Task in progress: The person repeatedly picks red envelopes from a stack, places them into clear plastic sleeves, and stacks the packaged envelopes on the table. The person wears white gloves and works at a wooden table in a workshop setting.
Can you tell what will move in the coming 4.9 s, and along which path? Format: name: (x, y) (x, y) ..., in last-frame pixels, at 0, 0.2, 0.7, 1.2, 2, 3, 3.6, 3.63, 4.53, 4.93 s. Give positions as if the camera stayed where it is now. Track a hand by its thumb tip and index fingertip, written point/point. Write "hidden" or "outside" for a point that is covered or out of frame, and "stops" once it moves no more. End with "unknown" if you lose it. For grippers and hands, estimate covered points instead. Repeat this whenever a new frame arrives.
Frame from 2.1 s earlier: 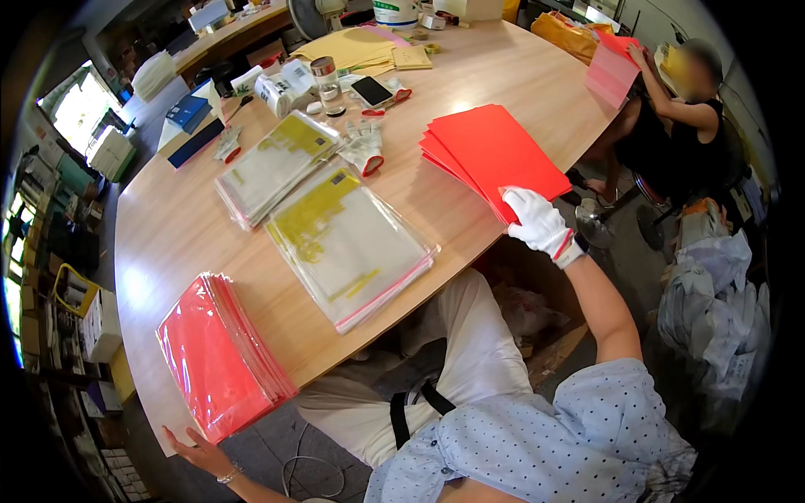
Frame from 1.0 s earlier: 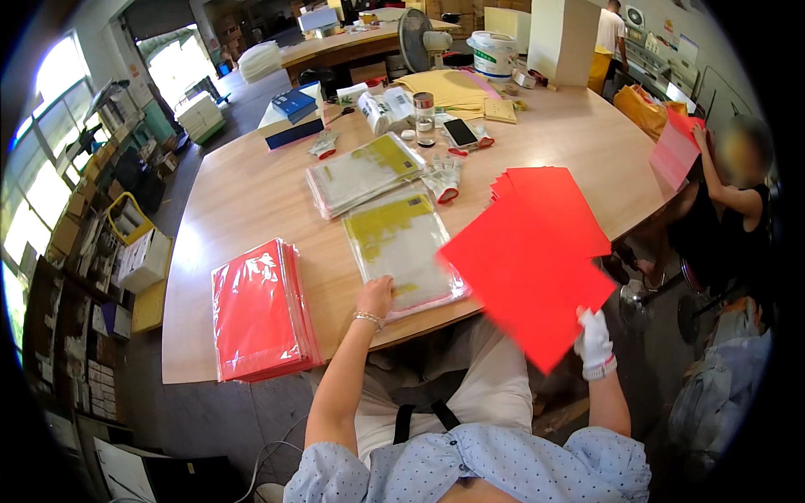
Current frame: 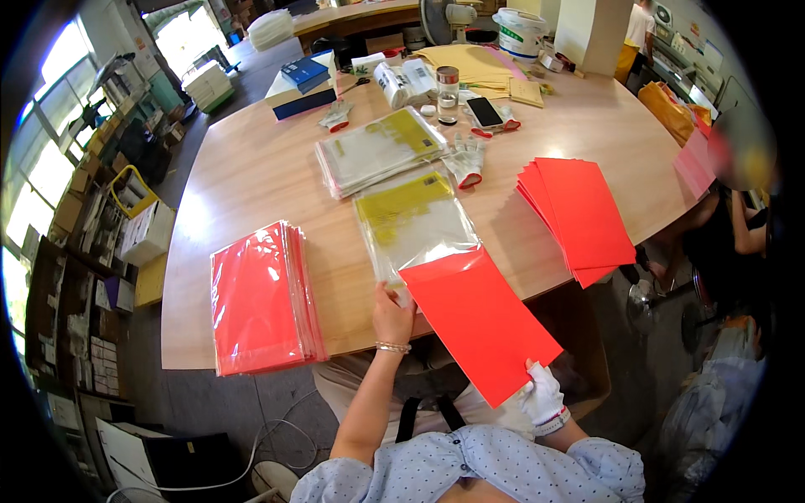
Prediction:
red envelope: (478, 321) (477, 318) (463, 321) (443, 269) (443, 278) (396, 292) (266, 296) (255, 301) stops
red envelope: (584, 210) (584, 210) (584, 210) (584, 210) (584, 210) (584, 210) (584, 210) (584, 210) (593, 251) (589, 248)
clear plastic sleeve: (416, 229) (415, 230) (430, 272) (443, 273) (443, 281) (396, 292) (266, 296) (255, 301) stops
clear plastic sleeve: hidden hidden hidden hidden hidden (466, 251) (466, 251) (466, 251) (438, 242) (430, 245)
left hand: (409, 291)/(384, 277) (418, 287)/(389, 270) (462, 347)/(463, 331) (425, 350)/(431, 343) (404, 364)/(397, 353) (353, 366)/(354, 367) (216, 353)/(212, 341) (212, 357)/(206, 347) (432, 301)/(430, 294) (414, 295)/(415, 292)
right hand: (535, 357)/(530, 361) (531, 357)/(526, 362) (512, 361)/(506, 360) (464, 356)/(465, 355) (545, 345)/(547, 330) (462, 350)/(452, 336) (327, 338)/(321, 330) (353, 339)/(348, 330) (577, 322)/(586, 312) (614, 296)/(607, 300)

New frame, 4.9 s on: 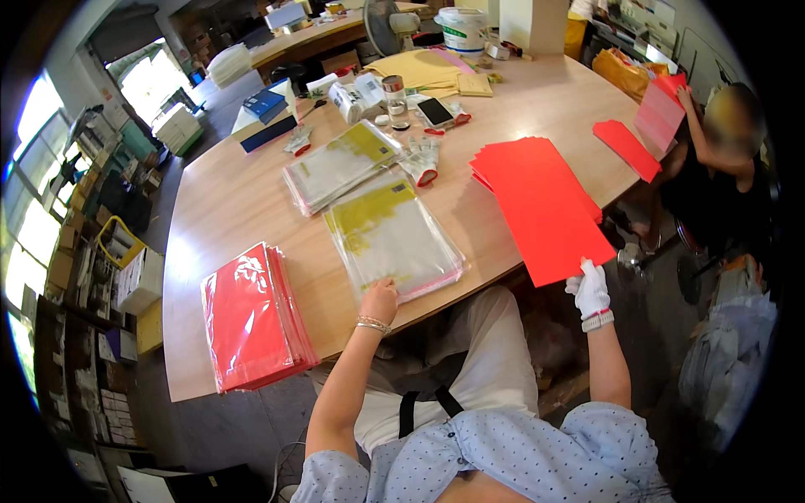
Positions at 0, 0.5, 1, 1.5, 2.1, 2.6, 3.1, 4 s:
red envelope: (548, 216) (479, 317) (474, 318) (456, 329) (457, 337) (420, 268) stops
clear plastic sleeve: (391, 239) (384, 236) (384, 235) (394, 254) (392, 260) (421, 270) stops
left hand: (393, 293)/(394, 290) (385, 286)/(383, 281) (390, 299)/(386, 288) (457, 339)/(454, 328) (458, 336)/(457, 328) (455, 339)/(454, 332) (405, 346)/(417, 339) (400, 354)/(396, 350)
right hand: (587, 259)/(581, 264) (543, 331)/(531, 326) (539, 340)/(532, 338) (518, 364)/(509, 360) (519, 371)/(511, 369) (477, 312)/(465, 314) (423, 348)/(423, 344) (490, 311)/(489, 305)

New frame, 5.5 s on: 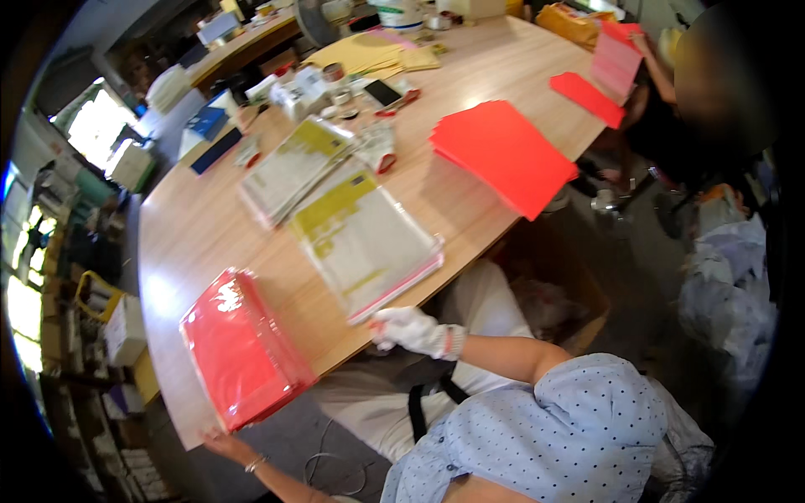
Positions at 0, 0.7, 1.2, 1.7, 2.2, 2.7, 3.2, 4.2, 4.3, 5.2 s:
red envelope: (513, 156) (513, 156) (521, 155) (462, 299) (461, 300) (444, 297) (435, 304) (454, 307) (452, 310) (386, 261)
clear plastic sleeve: (365, 241) (365, 241) (365, 241) (359, 233) (356, 227) (356, 228) (361, 233) (384, 252) (386, 258) (386, 264)
left hand: (212, 427)/(204, 423) (360, 326)/(360, 318) (362, 284)/(359, 281) (347, 278)/(345, 273) (355, 280)/(351, 276) (373, 289)/(354, 281) (425, 300)/(423, 291) (404, 327)/(412, 323) (417, 325)/(416, 318) (398, 348)/(410, 339)
right hand: (384, 327)/(374, 325) (581, 202)/(568, 200) (561, 176)/(556, 175) (540, 311)/(527, 307) (534, 323)/(524, 318) (512, 329)/(505, 325) (510, 335)/(498, 331) (515, 344)/(509, 341) (514, 346)/(508, 343) (417, 346)/(416, 341)

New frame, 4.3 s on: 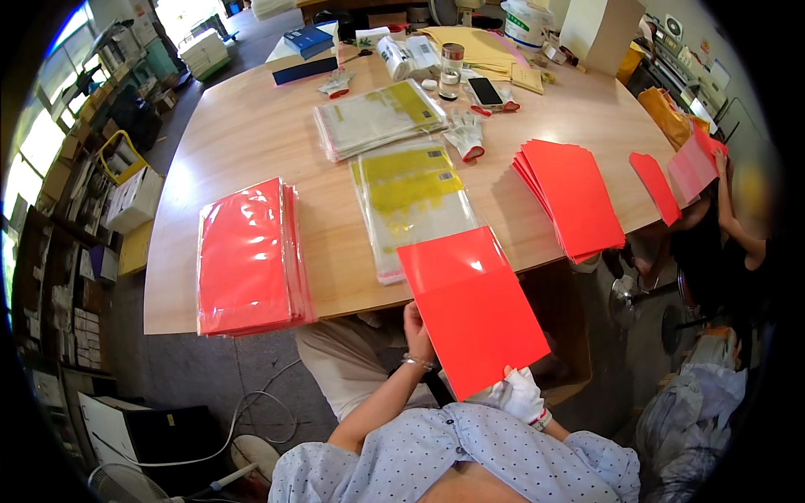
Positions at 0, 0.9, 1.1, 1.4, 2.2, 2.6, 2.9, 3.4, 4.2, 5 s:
red envelope: (472, 309) (429, 239) (429, 243) (425, 248) (423, 249) (426, 247) (423, 248) (413, 260) (247, 257) (247, 257)
red envelope: (576, 196) (576, 196) (576, 196) (576, 196) (576, 196) (576, 196) (576, 196) (576, 196) (576, 196) (575, 228)
clear plastic sleeve: (430, 236) (429, 241) (429, 245) (425, 250) (423, 250) (426, 249) (424, 248) (413, 260) (247, 257) (247, 257)
thin adhesive backing strip: hidden (463, 309) (464, 312) (528, 324) (584, 299) hidden hidden hidden hidden hidden
left hand: (430, 310)/(431, 303) (401, 324)/(413, 321) (395, 328)/(408, 325) (381, 329)/(400, 336) (382, 325)/(385, 326) (382, 327)/(381, 312) (387, 315)/(381, 322) (371, 314)/(371, 314) (184, 325)/(168, 319) (400, 259)/(404, 248)
right hand: (509, 367)/(505, 363) (424, 329)/(426, 323) (411, 341)/(414, 337) (565, 333)/(573, 329) (560, 317)/(560, 314) (495, 309)/(493, 299) (489, 290)/(493, 294) (470, 311)/(468, 295) (383, 298)/(378, 293) (566, 296)/(572, 283)

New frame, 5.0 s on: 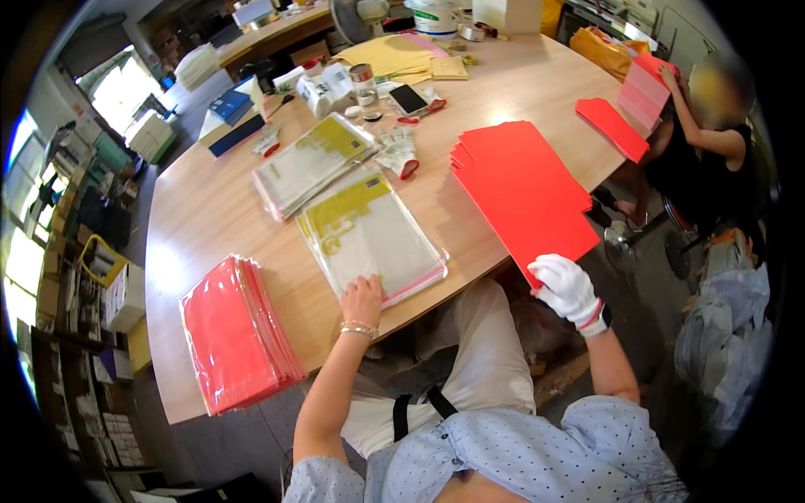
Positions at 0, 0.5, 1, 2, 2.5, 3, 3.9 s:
red envelope: (533, 209) (527, 222) (455, 312) (407, 267) (401, 266) (400, 270) (400, 275)
clear plastic sleeve: (371, 239) (369, 239) (368, 234) (408, 269) (400, 270) stops
thin adhesive backing strip: hidden hidden hidden hidden (450, 325) (583, 272) hidden
left hand: (371, 294)/(372, 283) (361, 266)/(361, 262) (354, 280)/(347, 275) (449, 336)/(449, 328) (398, 350)/(411, 344) (385, 354)/(400, 353) (374, 344)/(380, 347)
right hand: (542, 283)/(544, 268) (577, 263)/(570, 255) (521, 342)/(514, 338) (466, 312)/(458, 316) (413, 352)/(414, 349) (574, 313)/(574, 314) (472, 295)/(474, 290)

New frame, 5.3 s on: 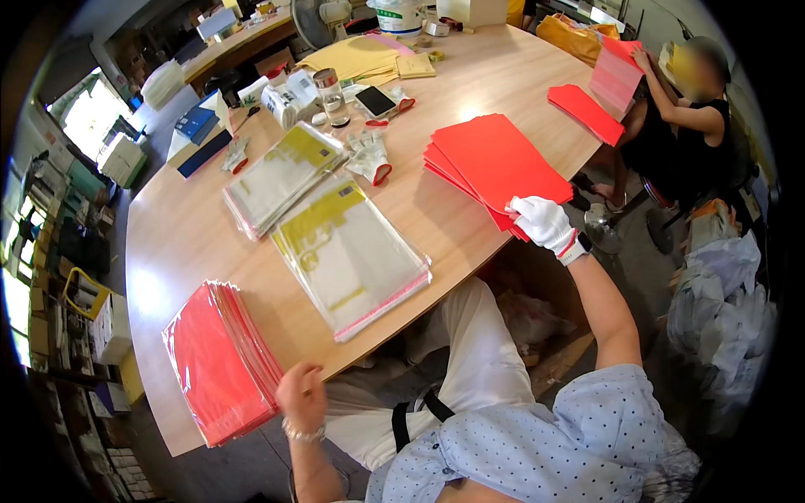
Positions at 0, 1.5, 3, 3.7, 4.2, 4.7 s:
red envelope: (503, 163) (435, 318) (385, 272) (385, 277) stops
clear plastic sleeve: (350, 254) (344, 244) (386, 274) (385, 280) stops
left hand: (309, 375)/(305, 366) (334, 301)/(331, 301) (429, 340)/(428, 329) (381, 364)/(399, 358) (386, 369)/(381, 364) (361, 356)/(372, 356)
right hand: (517, 221)/(517, 209) (508, 346)/(502, 342) (446, 313)/(437, 316) (538, 263)/(537, 269) (476, 307)/(470, 301) (463, 293)/(465, 286)

